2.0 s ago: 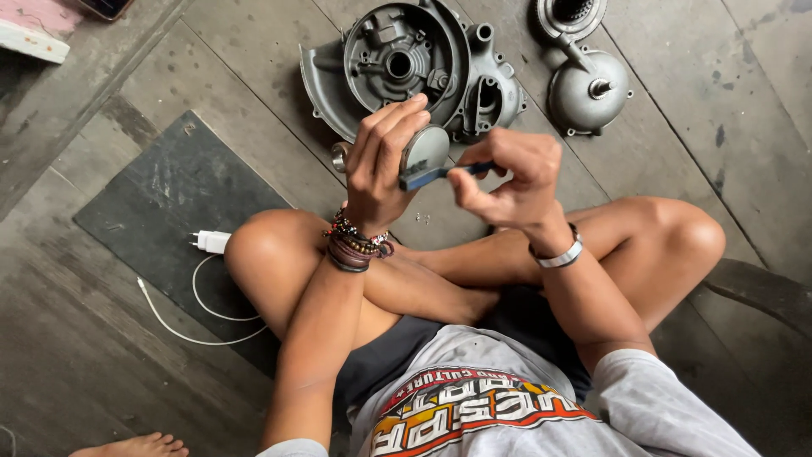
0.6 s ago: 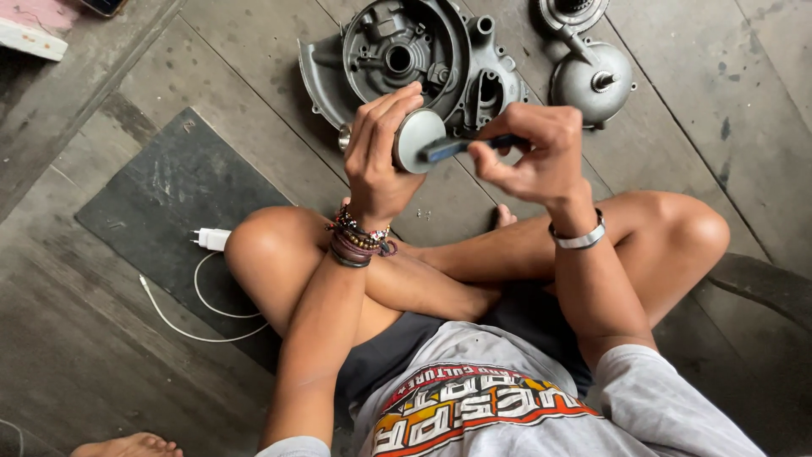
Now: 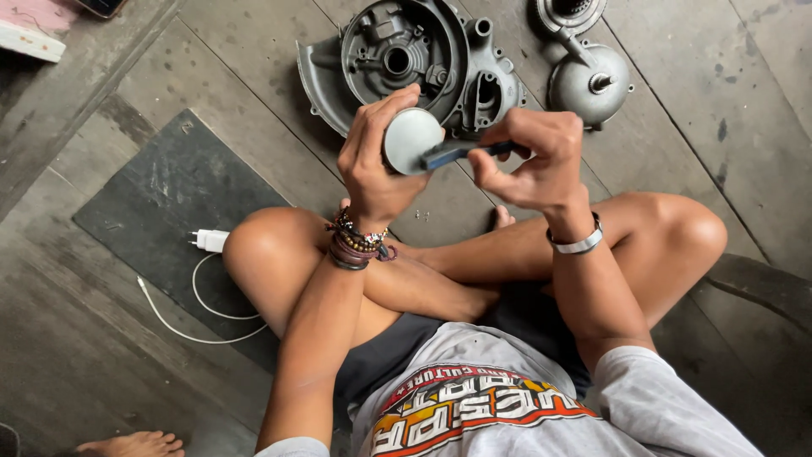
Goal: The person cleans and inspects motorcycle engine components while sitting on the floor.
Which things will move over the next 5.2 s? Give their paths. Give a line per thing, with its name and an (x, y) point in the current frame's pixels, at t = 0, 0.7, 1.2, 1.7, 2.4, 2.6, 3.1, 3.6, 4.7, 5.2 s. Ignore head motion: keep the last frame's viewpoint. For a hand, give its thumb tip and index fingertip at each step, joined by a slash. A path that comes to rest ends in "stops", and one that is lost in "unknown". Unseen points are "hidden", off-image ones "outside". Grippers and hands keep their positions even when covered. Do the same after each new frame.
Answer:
metal piston with connecting rod: (412, 140) (422, 143) (420, 142) (423, 146) (429, 143) (425, 147) (413, 136) stops
small blue-handled brush: (472, 151) (470, 147) (453, 159) (467, 142) (460, 153) (480, 130) (454, 158) (451, 164) (464, 156) (463, 158)
left hand: (441, 133)/(410, 99) (417, 123)/(429, 109) (420, 119)/(429, 104) (426, 134)/(426, 105) (434, 123)/(436, 104) (430, 119)/(435, 104) (433, 123)/(417, 97) (430, 123)/(417, 102) (428, 121)/(423, 97) (428, 120)/(424, 97)
right hand: (470, 148)/(485, 151) (468, 146)/(472, 142) (452, 158)/(455, 151) (471, 136)/(476, 145) (457, 150)/(459, 148) (482, 125)/(485, 129) (449, 156)/(452, 156) (450, 160)/(455, 159) (462, 154)/(468, 154) (457, 154)/(464, 155)

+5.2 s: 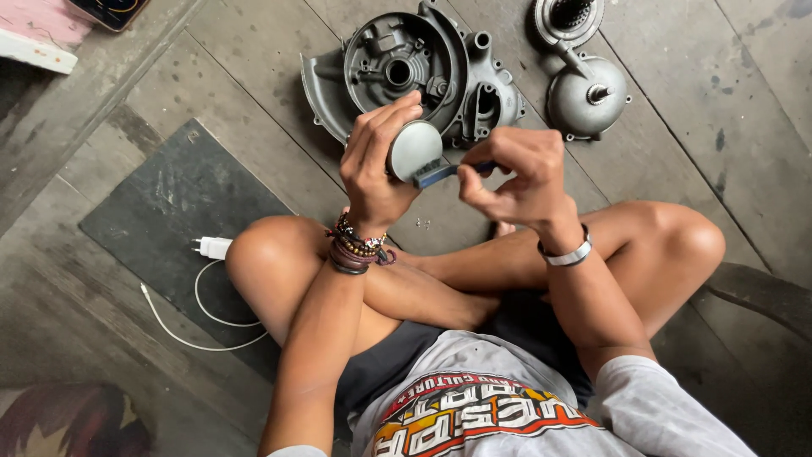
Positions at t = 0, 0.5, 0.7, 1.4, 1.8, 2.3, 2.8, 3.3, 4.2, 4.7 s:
metal piston with connecting rod: (414, 150) (426, 157) (429, 155) (422, 159) (417, 159) (418, 163) (418, 158) (419, 161) (423, 160) (431, 158)
small blue-handled brush: (461, 169) (475, 153) (460, 167) (478, 145) (479, 142) (473, 146) (452, 176) (480, 148) (472, 156) (462, 171)
left hand: (426, 132)/(422, 110) (433, 132)/(446, 117) (434, 131)/(449, 118) (431, 133)/(437, 119) (431, 133)/(432, 121) (434, 133)/(434, 119) (439, 143)/(433, 119) (434, 133)/(436, 118) (423, 130)/(439, 119) (428, 132)/(452, 122)
right hand: (455, 164)/(461, 166) (469, 145)/(476, 152) (458, 156)/(465, 161) (475, 135)/(479, 142) (474, 133)/(481, 142) (469, 139)/(475, 146) (445, 171)/(455, 175) (474, 143)/(480, 150) (467, 153)/(474, 155) (454, 166)/(464, 168)

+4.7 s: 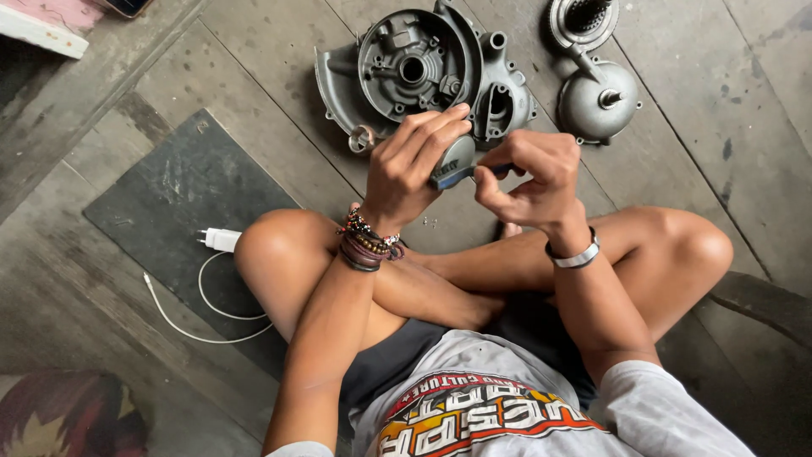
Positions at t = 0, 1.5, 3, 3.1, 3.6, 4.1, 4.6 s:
metal piston with connecting rod: (450, 156) (434, 149) (447, 160) (448, 158) (444, 153) (437, 146) (425, 142)
small blue-handled brush: (480, 170) (506, 147) (489, 153) (508, 139) (495, 146) (476, 164) (486, 151)
left hand: (449, 130)/(475, 121) (442, 133)/(446, 111) (452, 132)/(469, 120) (450, 132)/(468, 120) (451, 129)/(462, 114) (454, 132)/(449, 109) (454, 126)/(428, 101)
right hand: (472, 166)/(481, 167) (504, 141)/(510, 149) (484, 147)/(490, 153) (507, 127)/(511, 138) (493, 141)/(498, 144) (475, 160)/(476, 164) (485, 151)/(486, 150)

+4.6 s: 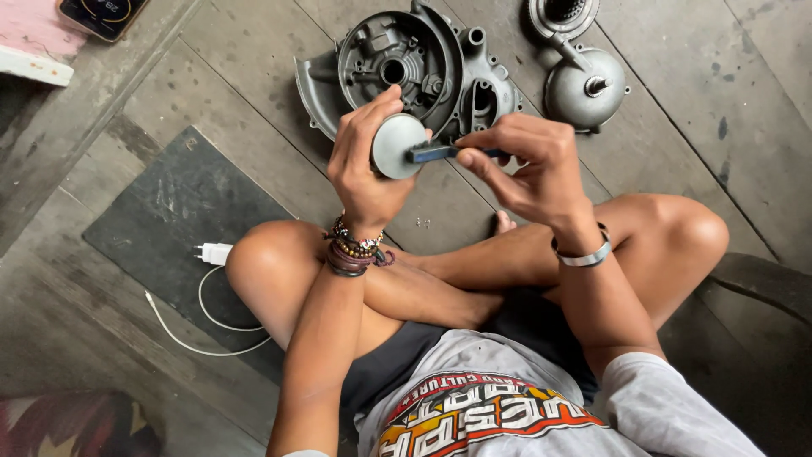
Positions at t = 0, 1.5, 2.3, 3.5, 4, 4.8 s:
metal piston with connecting rod: (398, 146) (407, 159) (421, 159) (431, 165) (431, 164) (427, 161)
small blue-handled brush: (461, 151) (436, 186) (447, 175) (467, 155) (475, 146) (471, 147)
left hand: (427, 128)/(397, 105) (438, 141)/(412, 124) (435, 142)/(437, 121) (440, 137)/(447, 125) (439, 136)/(447, 124) (448, 149)/(437, 119)
right hand: (459, 151)/(461, 149) (437, 187)/(440, 189) (447, 172)/(451, 174) (462, 152)/(465, 154) (471, 144)/(476, 146) (467, 142)/(473, 149)

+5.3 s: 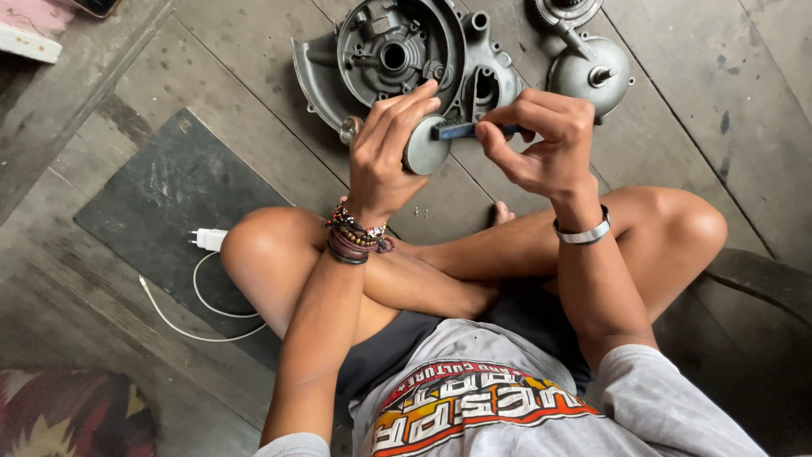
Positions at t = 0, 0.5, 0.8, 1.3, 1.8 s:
metal piston with connecting rod: (425, 145) (413, 135) (411, 133) (417, 135) (418, 140)
small blue-handled brush: (483, 128) (465, 140) (480, 127) (459, 153) (482, 132)
left hand: (432, 130)/(436, 102) (436, 125)/(418, 92) (426, 118)/(415, 89) (443, 135)/(420, 92) (429, 125)/(424, 95)
right hand: (482, 117)/(485, 131) (464, 137)/(469, 143) (480, 116)/(485, 128) (456, 149)/(461, 153) (477, 125)/(482, 134)

